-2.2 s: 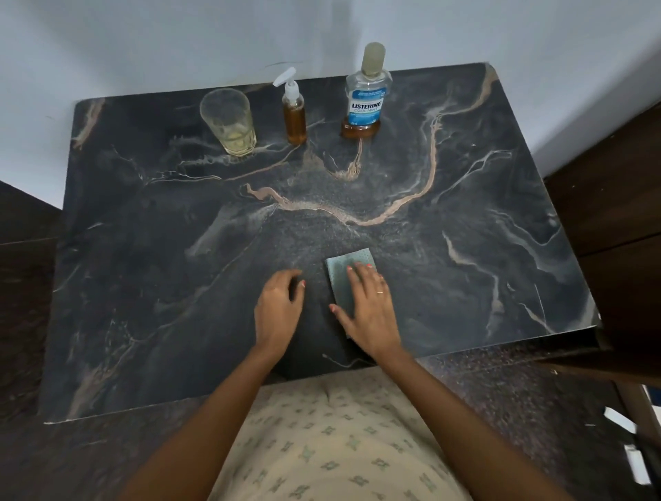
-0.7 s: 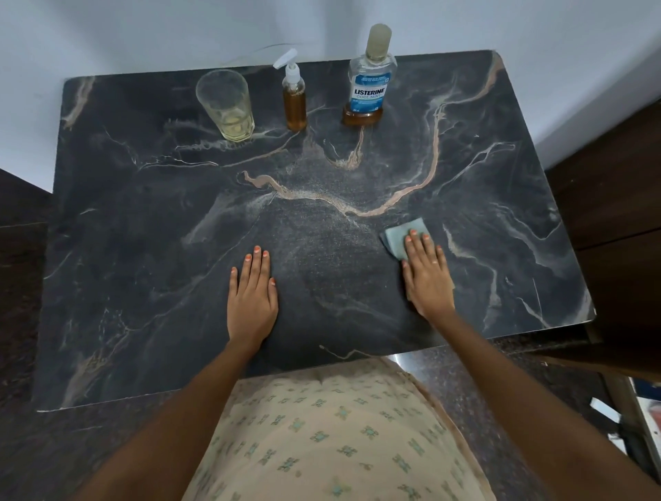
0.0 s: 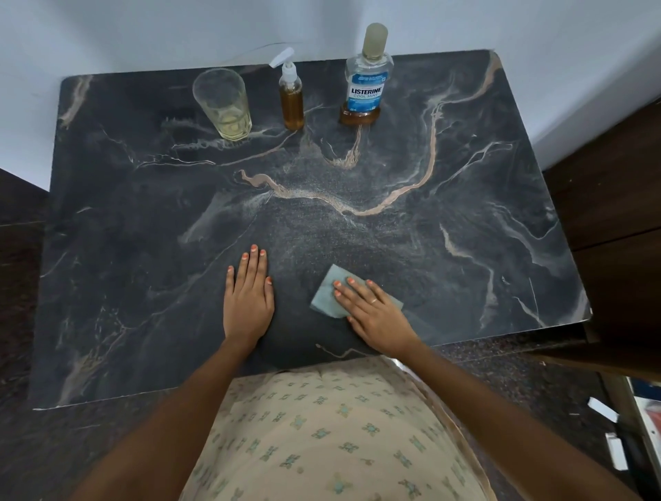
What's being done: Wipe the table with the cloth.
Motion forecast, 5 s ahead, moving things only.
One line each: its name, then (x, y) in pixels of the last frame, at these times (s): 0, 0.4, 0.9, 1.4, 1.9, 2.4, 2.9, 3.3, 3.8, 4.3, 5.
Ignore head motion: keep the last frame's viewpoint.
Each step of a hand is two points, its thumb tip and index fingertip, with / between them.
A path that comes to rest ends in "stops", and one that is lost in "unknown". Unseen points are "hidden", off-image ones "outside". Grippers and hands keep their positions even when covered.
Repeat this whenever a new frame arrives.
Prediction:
folded grey-green cloth: (354, 300) (368, 247) (353, 316) (326, 281) (388, 299) (376, 273) (398, 307) (424, 239) (322, 269) (401, 209) (356, 243)
right hand: (351, 316)/(340, 294) (352, 254)/(351, 228) (354, 332)/(336, 315) (319, 297)/(309, 276) (382, 314)/(371, 289) (362, 280)/(359, 253) (390, 318)/(382, 295) (408, 237)/(415, 215) (317, 282)/(305, 264) (387, 209)/(391, 187) (349, 256)/(341, 236)

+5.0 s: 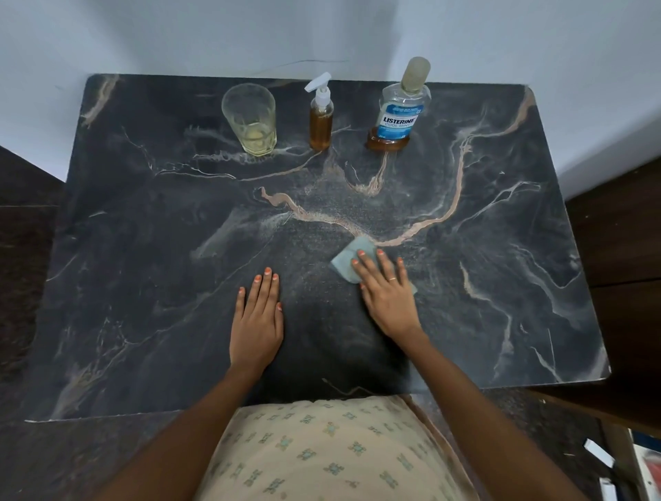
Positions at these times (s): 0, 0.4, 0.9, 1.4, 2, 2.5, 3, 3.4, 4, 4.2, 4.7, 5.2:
folded grey-green cloth: (372, 274) (387, 218) (280, 227) (399, 219) (370, 303) (428, 243) (377, 300) (385, 273) (406, 339) (445, 299) (366, 265) (303, 286)
right hand: (364, 287)/(358, 265) (373, 215)/(378, 194) (273, 240)/(260, 220) (388, 225)/(384, 203) (363, 317)/(351, 295) (416, 237)/(421, 219) (370, 318)/(361, 293) (372, 276)/(372, 251) (397, 354)/(386, 329) (433, 302)/(431, 277) (354, 266)/(356, 242) (319, 276)/(320, 256)

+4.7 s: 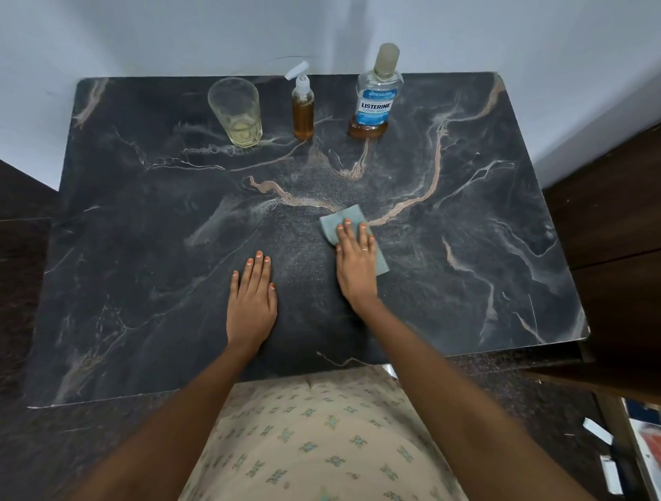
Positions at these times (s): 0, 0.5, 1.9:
folded grey-green cloth: (353, 244) (294, 265) (187, 135)
left hand: (271, 285)/(265, 259) (274, 279)/(269, 263) (166, 140)/(167, 135)
right hand: (342, 245)/(342, 223) (309, 254)/(309, 237) (203, 148)/(202, 141)

